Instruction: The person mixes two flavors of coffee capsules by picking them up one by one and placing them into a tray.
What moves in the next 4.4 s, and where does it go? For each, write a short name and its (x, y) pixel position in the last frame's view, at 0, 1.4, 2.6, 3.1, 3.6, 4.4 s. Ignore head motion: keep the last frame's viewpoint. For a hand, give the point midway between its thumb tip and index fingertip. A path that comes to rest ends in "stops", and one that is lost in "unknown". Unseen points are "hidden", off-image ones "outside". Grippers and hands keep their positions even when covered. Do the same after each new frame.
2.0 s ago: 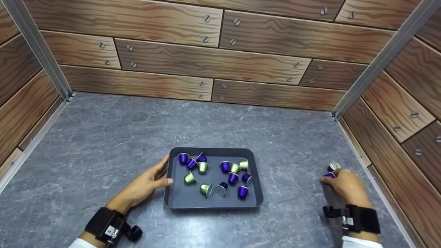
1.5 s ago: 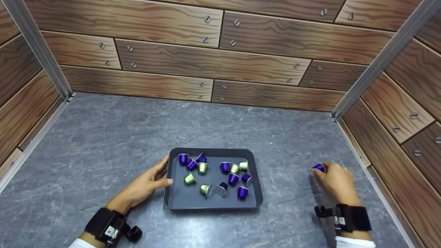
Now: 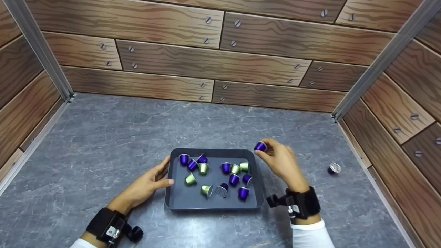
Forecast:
purple coffee capsule: (260, 147) (222, 167) (219, 171) stops
right hand: (263, 150) (226, 168) (245, 159) (263, 159) (282, 160) (303, 160)

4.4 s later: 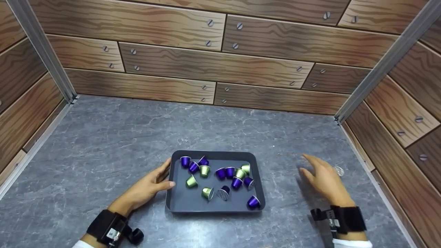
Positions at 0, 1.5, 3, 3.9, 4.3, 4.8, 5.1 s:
purple coffee capsule: (338, 172) (335, 173) (327, 171) (299, 161) (281, 159) (260, 160) (248, 160)
right hand: (306, 163) (333, 171) (327, 169) (299, 160) (283, 159) (262, 161) (250, 163)

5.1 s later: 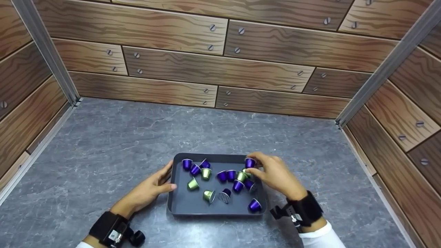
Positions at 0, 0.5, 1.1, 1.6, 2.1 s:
purple coffee capsule: (249, 163) (232, 169) (221, 177) (219, 181) (216, 189)
right hand: (252, 166) (234, 172) (224, 180) stops

